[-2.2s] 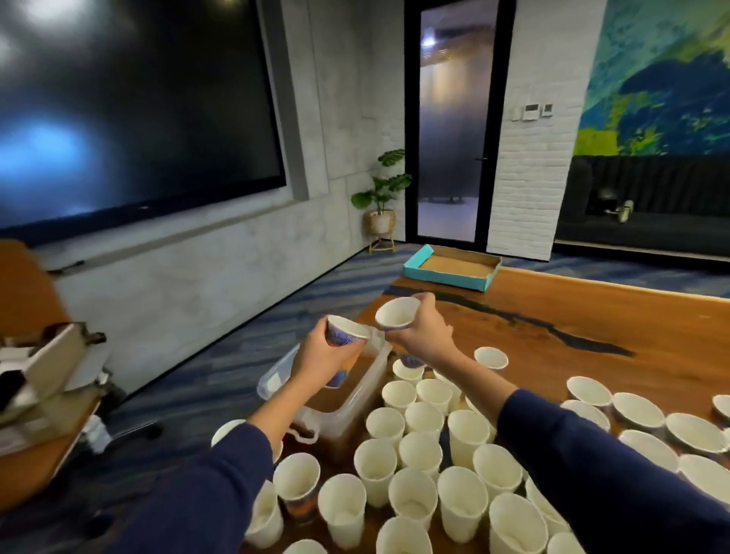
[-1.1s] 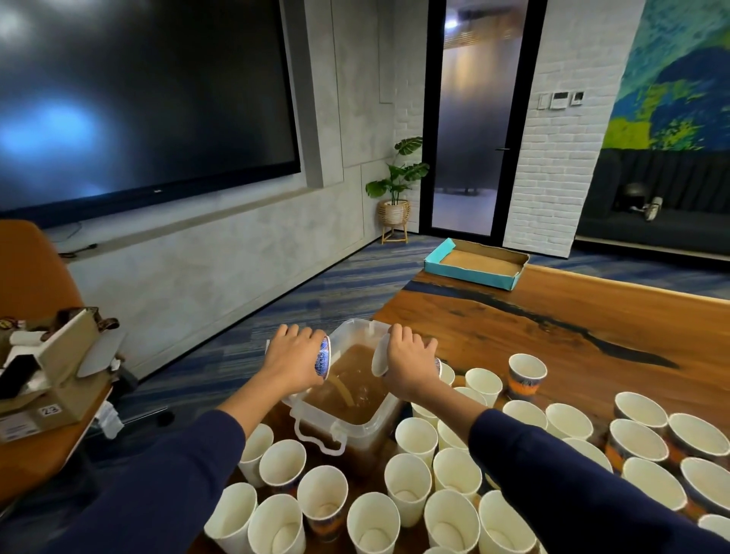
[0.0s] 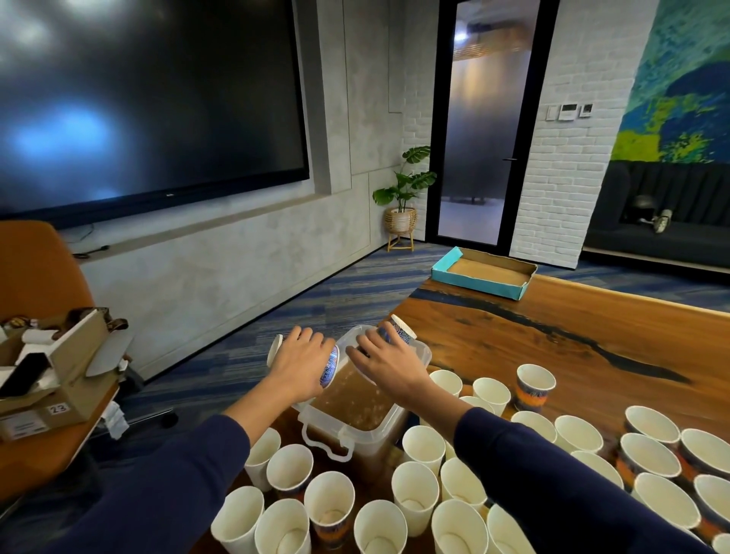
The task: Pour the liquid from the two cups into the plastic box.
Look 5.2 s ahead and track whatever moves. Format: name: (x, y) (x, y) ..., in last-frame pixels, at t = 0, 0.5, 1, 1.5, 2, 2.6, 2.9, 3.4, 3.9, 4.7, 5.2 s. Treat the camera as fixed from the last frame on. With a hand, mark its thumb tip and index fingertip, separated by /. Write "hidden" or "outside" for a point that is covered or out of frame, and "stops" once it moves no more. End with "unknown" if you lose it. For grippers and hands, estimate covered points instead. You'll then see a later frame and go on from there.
blue and orange paper cup: (306, 360) (310, 355) (313, 357) (364, 353) (610, 409) outside outside outside outside stops
blue and orange paper cup: (386, 344) (386, 323) (394, 325) (440, 339) outside outside outside outside outside stops
left hand: (328, 377)/(334, 331) (329, 370)/(335, 328) (331, 373)/(341, 331) (393, 358)/(361, 325) (646, 428)/(592, 341) outside outside outside outside outside outside
right hand: (381, 388)/(357, 354) (391, 366)/(364, 337) (397, 377)/(367, 344) (416, 351)/(431, 300) (718, 433)/outside outside outside outside outside outside outside

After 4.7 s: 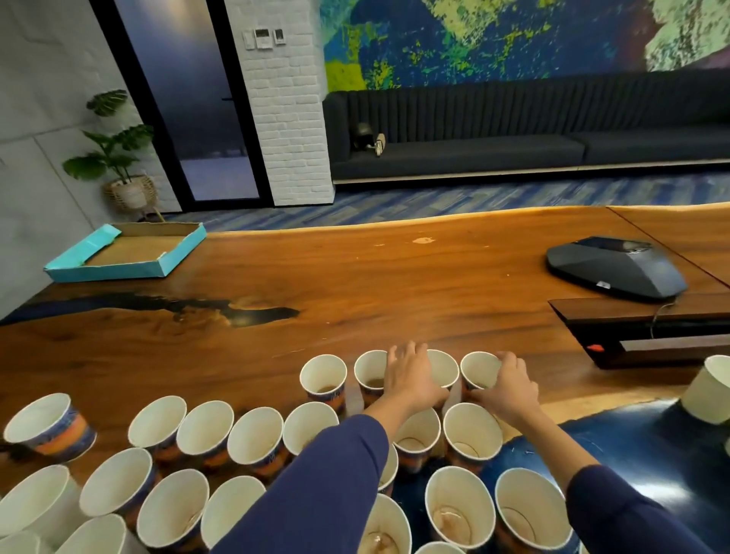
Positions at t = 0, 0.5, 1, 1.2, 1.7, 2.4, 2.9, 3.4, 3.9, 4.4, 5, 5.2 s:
blue and orange paper cup: (439, 375) (419, 349) (185, 401) outside outside outside outside outside outside outside outside outside
blue and orange paper cup: (480, 377) (483, 352) (261, 408) outside outside outside outside outside outside outside outside outside
left hand: (449, 385)/(424, 339) (441, 342)/(404, 297) (289, 339)/(226, 277) (120, 376)/(73, 309) outside outside outside outside outside outside outside outside
right hand: (462, 388)/(494, 357) (457, 353)/(492, 312) (305, 350)/(363, 277) (130, 377)/(239, 275) outside outside outside outside outside outside outside outside

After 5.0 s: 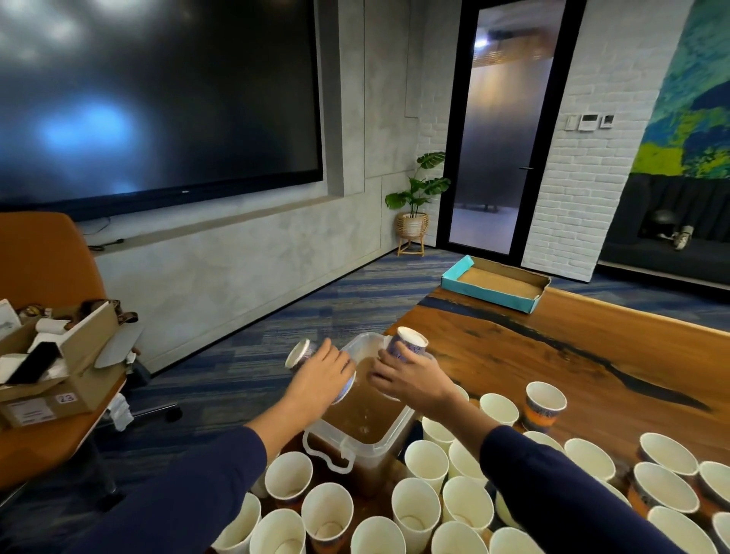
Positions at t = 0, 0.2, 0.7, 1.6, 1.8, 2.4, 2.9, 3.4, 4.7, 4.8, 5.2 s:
blue and orange paper cup: (322, 369) (324, 373) (491, 383) outside outside outside outside stops
blue and orange paper cup: (400, 359) (425, 360) (583, 385) outside outside outside outside stops
blue and orange paper cup: outside outside outside outside outside outside outside outside (468, 343) (418, 349) (329, 367)
blue and orange paper cup: outside outside outside outside outside outside outside outside (550, 355) (497, 357) (417, 366)
left hand: (332, 384)/(352, 347) (352, 389)/(349, 343) (514, 401)/(482, 320) outside outside outside outside outside (498, 341)/(453, 303) (449, 352)/(411, 315) (355, 384)/(339, 341)
right hand: (427, 415)/(387, 382) (408, 386)/(386, 346) (562, 401)/(582, 335) outside outside outside outside outside (520, 345)/(551, 312) (467, 353)/(497, 318) (396, 374)/(412, 332)

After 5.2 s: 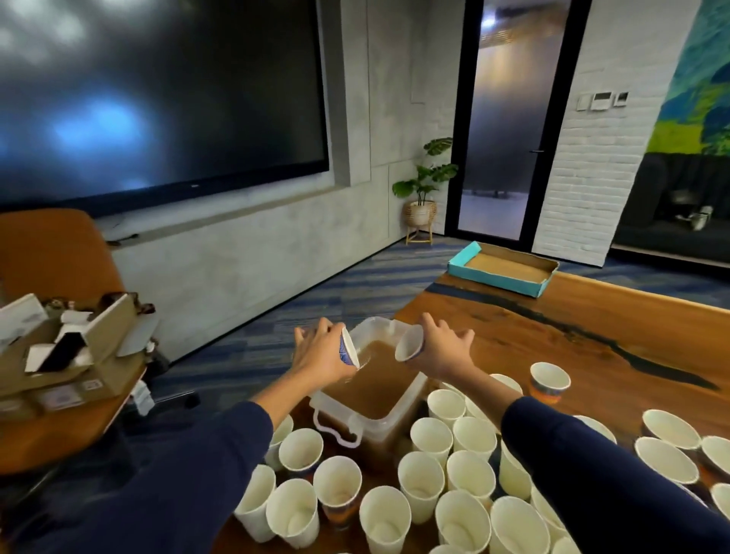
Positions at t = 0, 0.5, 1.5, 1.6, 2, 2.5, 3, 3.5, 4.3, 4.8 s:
blue and orange paper cup: (335, 348) (319, 350) (317, 338) (318, 341) (314, 352) (310, 353) (511, 358) outside outside outside
blue and orange paper cup: (420, 346) (414, 346) (394, 341) (386, 347) (397, 345) (445, 350) (667, 376) outside outside outside
left hand: (361, 364)/(345, 324) (337, 369)/(348, 326) (323, 350)/(348, 322) (324, 355)/(349, 325) (319, 368)/(344, 343) (339, 370)/(335, 323) (525, 377)/(507, 308) outside outside outside
right hand: (399, 354)/(415, 315) (395, 356)/(405, 317) (386, 367)/(356, 342) (401, 388)/(365, 369) (418, 400)/(383, 368) (416, 366)/(415, 320) (631, 387)/(665, 335) outside outside outside

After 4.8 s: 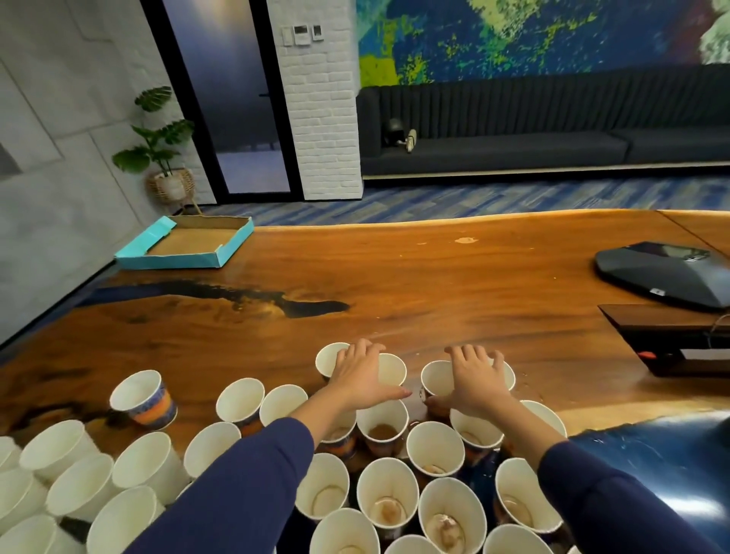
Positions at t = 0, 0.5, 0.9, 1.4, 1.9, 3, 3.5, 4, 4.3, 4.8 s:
blue and orange paper cup: (382, 425) (382, 425) (382, 422) (394, 408) (428, 428) (340, 467) outside outside outside outside
blue and orange paper cup: hidden hidden outside outside outside (627, 493) (141, 527) outside outside outside
left hand: (411, 388)/(387, 343) (373, 445)/(410, 394) (379, 435)/(403, 388) (414, 426)/(397, 365) (452, 449)/(416, 370) (369, 465)/(324, 381) outside outside outside outside
right hand: (422, 391)/(445, 342) (451, 374)/(475, 341) (508, 380)/(523, 360) (597, 493)/(610, 445) outside/(669, 502) (593, 492)/(656, 423) (66, 534)/(200, 372) outside outside outside

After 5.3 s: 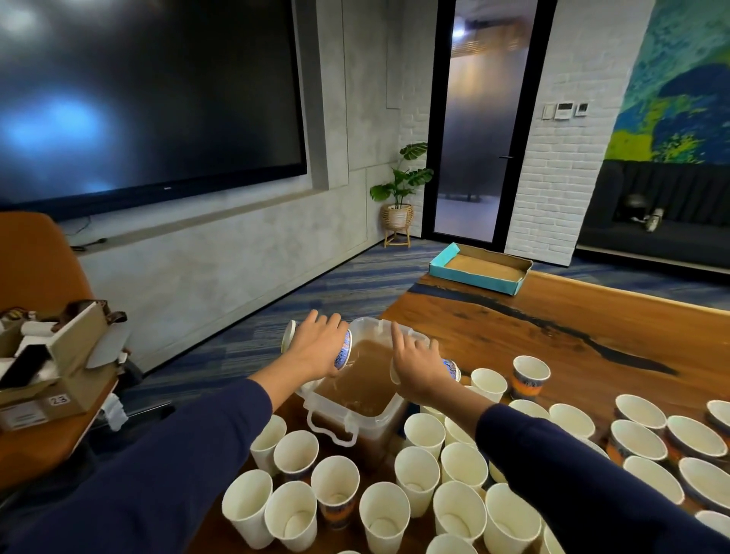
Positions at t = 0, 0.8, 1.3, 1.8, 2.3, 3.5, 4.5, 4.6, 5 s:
blue and orange paper cup: (318, 344) (305, 348) (306, 346) (307, 343) (377, 347) outside outside outside outside
blue and orange paper cup: (424, 370) (396, 326) (397, 315) (406, 315) (473, 342) outside outside stops
left hand: (342, 364)/(344, 319) (326, 364)/(328, 324) (323, 360)/(328, 322) (332, 361)/(329, 318) (405, 353)/(376, 306) outside outside outside outside
right hand: (393, 371)/(391, 318) (370, 360)/(336, 320) (401, 352)/(346, 315) (394, 351)/(357, 307) (440, 342)/(453, 282) outside outside outside outside

